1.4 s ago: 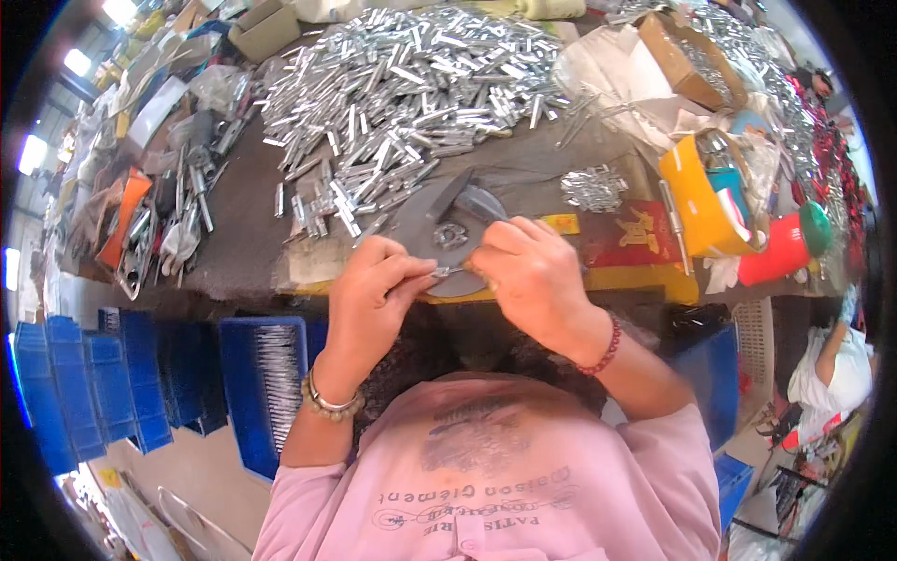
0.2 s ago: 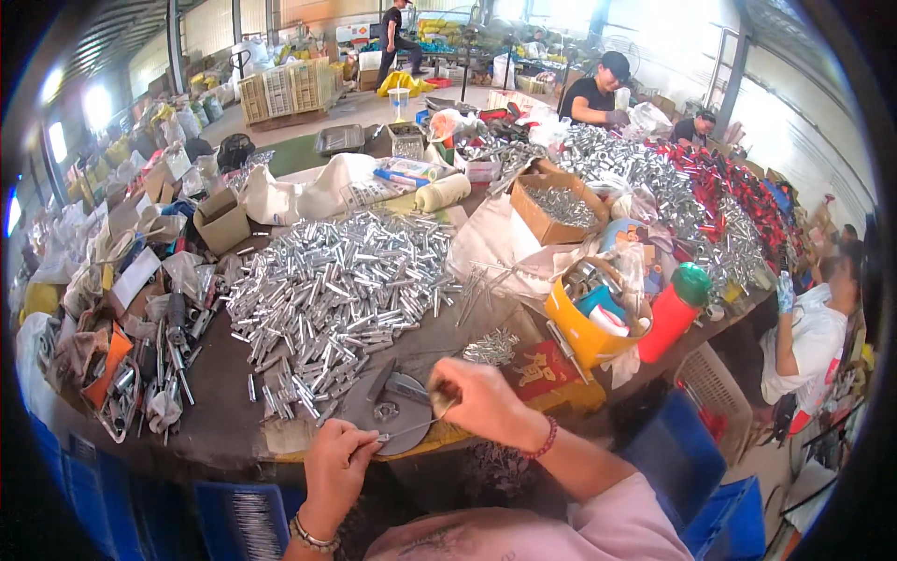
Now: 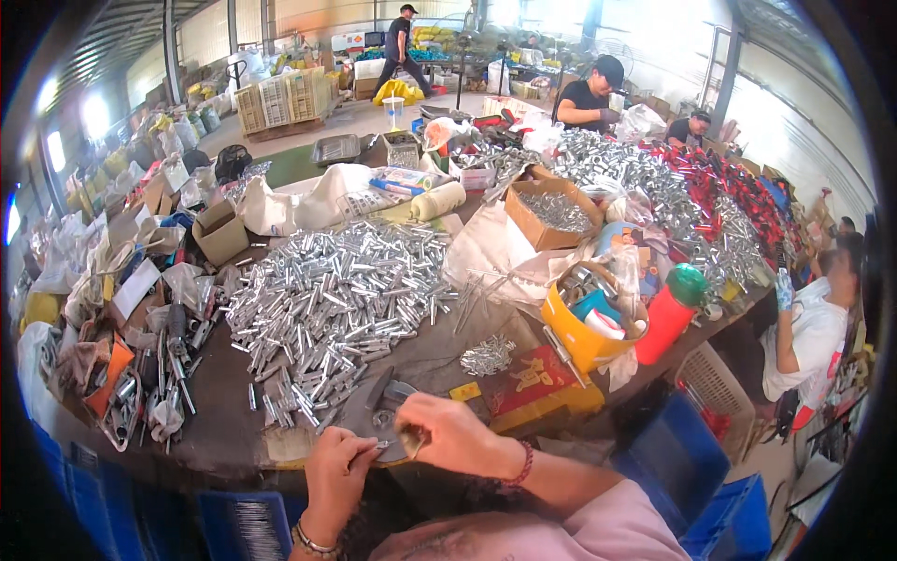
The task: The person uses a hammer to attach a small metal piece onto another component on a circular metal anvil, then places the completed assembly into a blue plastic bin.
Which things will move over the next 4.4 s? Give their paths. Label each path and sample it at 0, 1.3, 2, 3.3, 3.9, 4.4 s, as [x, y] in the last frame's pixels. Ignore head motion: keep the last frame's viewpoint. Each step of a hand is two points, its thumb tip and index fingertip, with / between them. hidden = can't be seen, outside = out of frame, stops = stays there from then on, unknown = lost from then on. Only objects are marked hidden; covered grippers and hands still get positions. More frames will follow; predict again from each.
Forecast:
dark-handled hammer: [399, 394] [399, 394] [411, 386] [412, 437] [412, 398] [414, 401]
thin metal rod: [395, 440] hidden [416, 429] hidden [415, 432] [405, 437]
right hand: [407, 435]/[401, 424] [388, 446]/[363, 432] [445, 406]/[428, 386] [454, 452]/[426, 437] [449, 413]/[429, 395] [442, 433]/[433, 431]

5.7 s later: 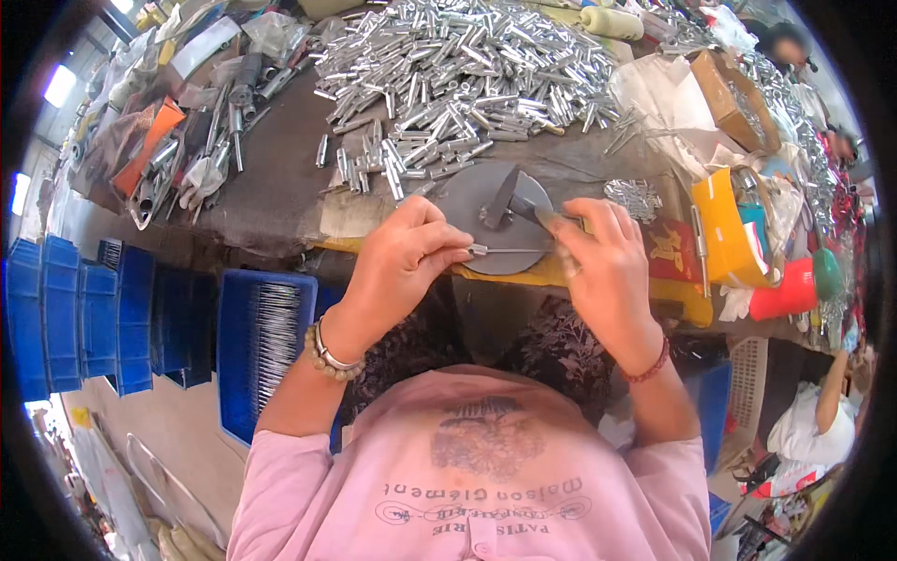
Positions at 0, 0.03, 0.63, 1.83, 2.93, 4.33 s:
short silver metal tube: [475, 250] [476, 250] [475, 254] [285, 307] hidden hidden
thin metal rod: [514, 251] [514, 251] [504, 273] [315, 334] hidden hidden
short silver metal tube: [423, 189] [423, 189] [423, 189] [423, 189] [423, 189] [386, 186]
left hand: [462, 256]/[464, 241] [462, 256]/[465, 241] [461, 259]/[465, 240] [299, 321]/[280, 308] [240, 282]/[235, 284] [389, 204]/[365, 153]
right hand: [564, 250]/[553, 226] [562, 248]/[553, 226] [533, 297]/[537, 285] [538, 246]/[538, 224] [518, 279]/[515, 258] [623, 117]/[636, 109]

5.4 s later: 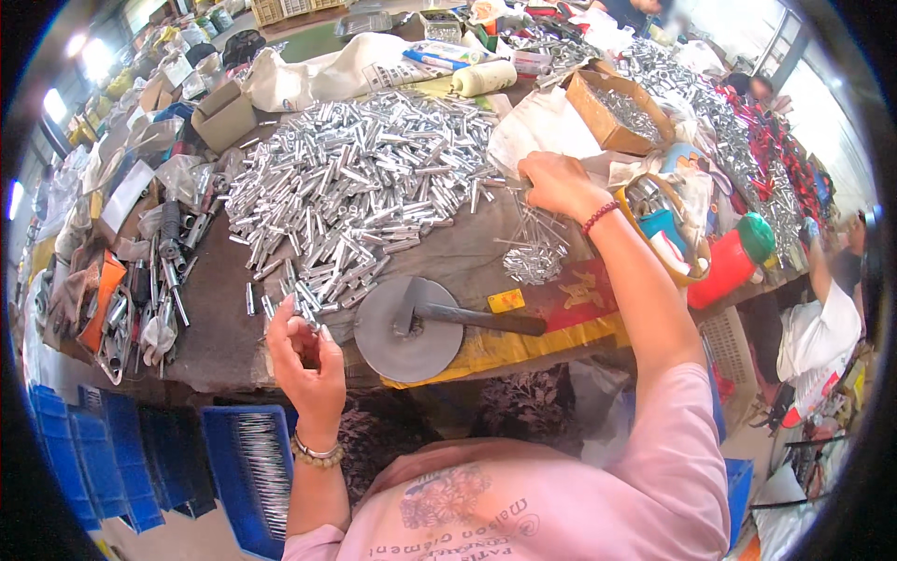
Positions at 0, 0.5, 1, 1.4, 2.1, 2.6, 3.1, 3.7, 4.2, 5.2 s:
short silver metal tube: [311, 324] [346, 348] [387, 359] [389, 354] [400, 353] [394, 359] [395, 357] stops
thin metal rod: hidden [502, 293] [424, 347] [417, 348] [419, 350] [436, 346] [437, 345] [428, 346] [421, 346] [439, 343]
left hand: [320, 335]/[287, 298] [340, 352]/[331, 343] [380, 368]/[379, 351] [384, 362]/[379, 345] [388, 361]/[387, 345] [382, 366]/[380, 353] [388, 365]/[383, 354] [390, 364]/[390, 351] stops
right hand: [534, 192]/[528, 180] [491, 275]/[479, 265] [457, 349]/[451, 346] [449, 352]/[449, 352] [450, 353]/[452, 354] [541, 278]/[536, 271] [526, 276]/[522, 264] [417, 348]/[391, 335] [420, 344]/[393, 316] [491, 338]/[468, 315]

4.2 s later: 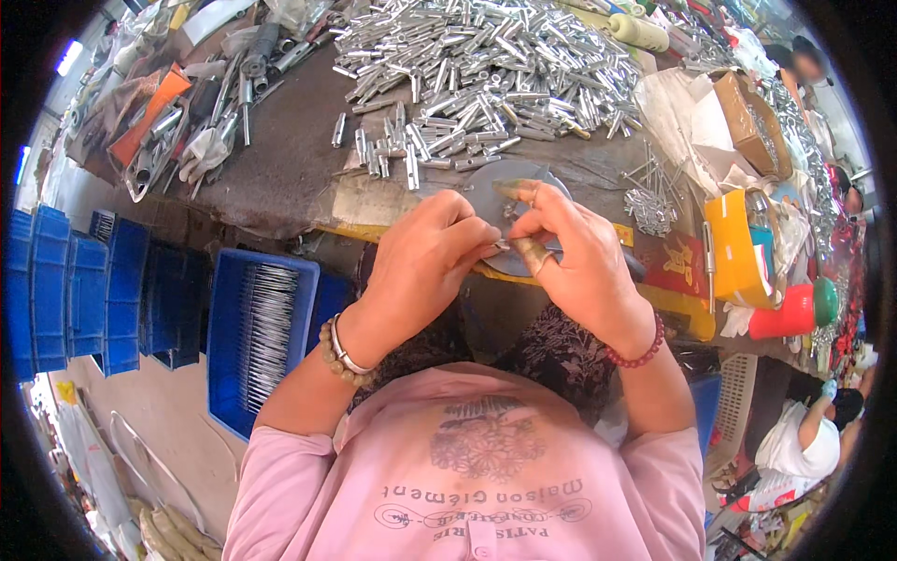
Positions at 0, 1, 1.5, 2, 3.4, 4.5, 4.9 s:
dark-handled hammer: hidden [574, 229] [587, 244] [559, 214] [558, 200] stops
short silver metal tube: [499, 245] [499, 239] [496, 238] [493, 245] [262, 331] hidden hidden
thin metal rod: [526, 241] [543, 246] [537, 243] [530, 249] [285, 341] hidden hidden
left hand: [487, 251]/[487, 238] [487, 248]/[484, 235] [485, 250]/[485, 233] [483, 252]/[482, 236] [278, 326]/[262, 317] [232, 259]/[222, 258] [416, 185]/[395, 132]
right hand: [526, 239]/[514, 194] [598, 263]/[592, 227] [591, 285]/[584, 258] [576, 244]/[573, 226] [556, 262]/[557, 230] [538, 280]/[537, 258] [541, 301]/[545, 272]

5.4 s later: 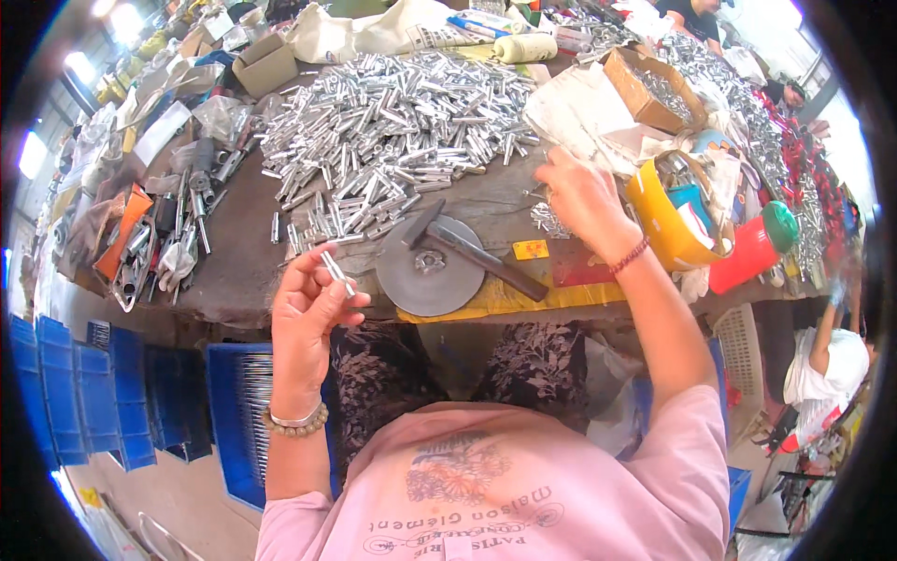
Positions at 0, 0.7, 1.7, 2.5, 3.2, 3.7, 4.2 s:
dark-handled hammer: [464, 248] [464, 248] [464, 248] [464, 248] [464, 248] [464, 248] [456, 232]
short silver metal tube: [338, 273] [413, 288] [417, 294] [411, 295] [420, 291] stops
thin metal rod: hidden [462, 277] [435, 291] [453, 291] hidden hidden [455, 287]
left hand: [339, 283]/[324, 244] [408, 295]/[405, 281] [406, 303]/[405, 290] [403, 304]/[400, 292] [406, 301]/[404, 288] stops
right hand: [555, 185]/[547, 182] [472, 282]/[465, 274] [465, 294]/[460, 291] [549, 228]/[547, 221] [445, 286]/[447, 280] [433, 296]/[431, 288] [496, 263]/[483, 235]

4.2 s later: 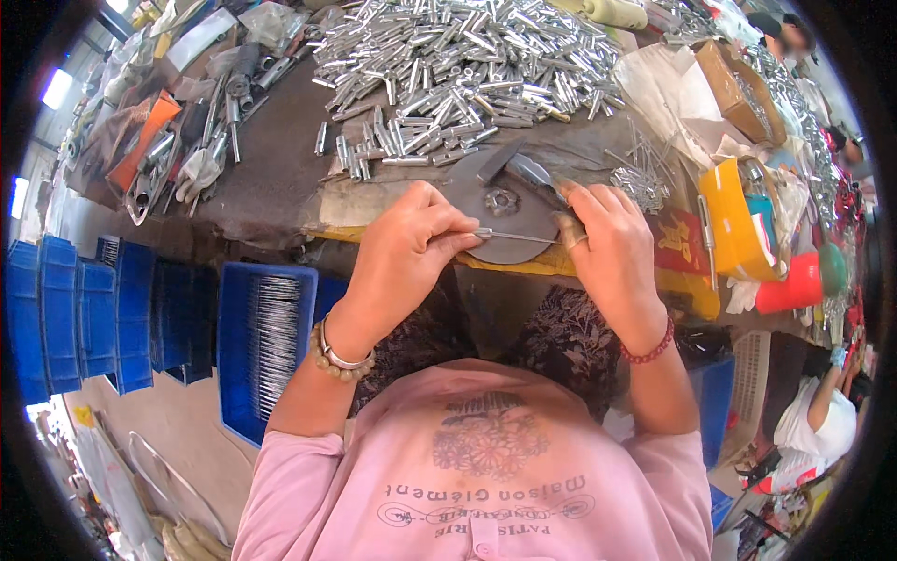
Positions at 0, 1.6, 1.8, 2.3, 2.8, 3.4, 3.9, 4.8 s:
dark-handled hammer: [535, 177] [549, 170] [549, 170] [549, 170] [558, 196] [518, 234] [517, 227] [531, 207]
thin metal rod: [523, 237] [524, 226] [518, 229] [512, 230] [529, 231] [545, 237] [535, 234] [518, 230]
right hand: [568, 221]/[563, 187] [572, 215]/[561, 193] [569, 229]/[560, 214] [559, 230]/[548, 212] [599, 237]/[585, 196] [562, 281]/[540, 258] [559, 269]/[539, 246] [554, 250]/[538, 208]

